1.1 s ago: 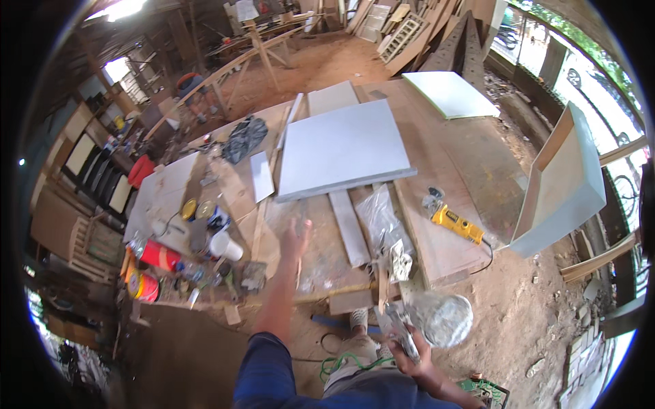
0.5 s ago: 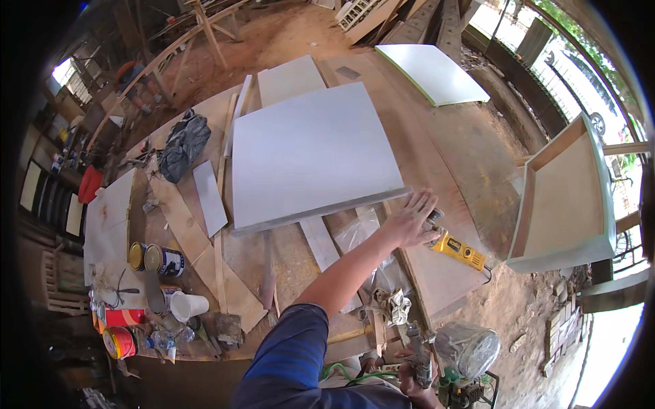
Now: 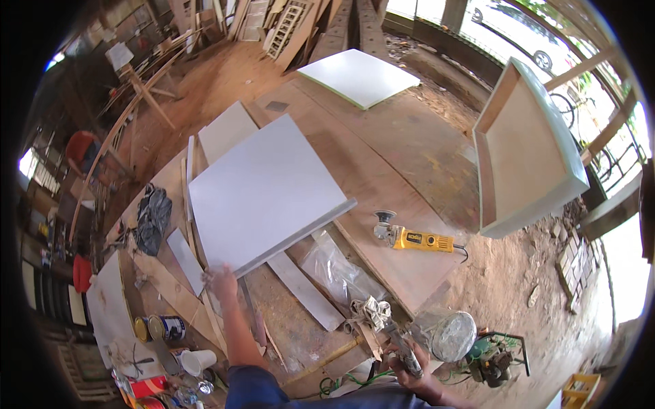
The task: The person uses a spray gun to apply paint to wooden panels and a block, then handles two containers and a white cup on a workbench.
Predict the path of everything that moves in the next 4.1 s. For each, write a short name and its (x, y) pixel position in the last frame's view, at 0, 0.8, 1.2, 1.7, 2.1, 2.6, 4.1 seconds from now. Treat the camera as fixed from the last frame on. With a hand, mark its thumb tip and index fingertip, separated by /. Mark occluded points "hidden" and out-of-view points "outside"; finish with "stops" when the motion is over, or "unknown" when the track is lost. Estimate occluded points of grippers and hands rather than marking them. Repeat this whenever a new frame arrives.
light gray painted panel with raised edge strip: (266, 195) (267, 197) (266, 193) (274, 202) (264, 158) hidden hidden
metal spray gun with paint cup: (428, 343) (429, 354) (428, 354) (435, 352) (457, 354) (511, 343) (569, 202)
left hand: (222, 265)/(205, 269) (249, 241)/(253, 238) (254, 227)/(258, 223) (263, 268)/(249, 257) (225, 340)/(206, 305) unknown
right hand: (393, 361)/(392, 349) (397, 369)/(405, 348) (396, 370)/(407, 347) (406, 369)/(407, 362) (434, 375)/(435, 364) (496, 362)/(498, 353) (566, 215)/(565, 214)

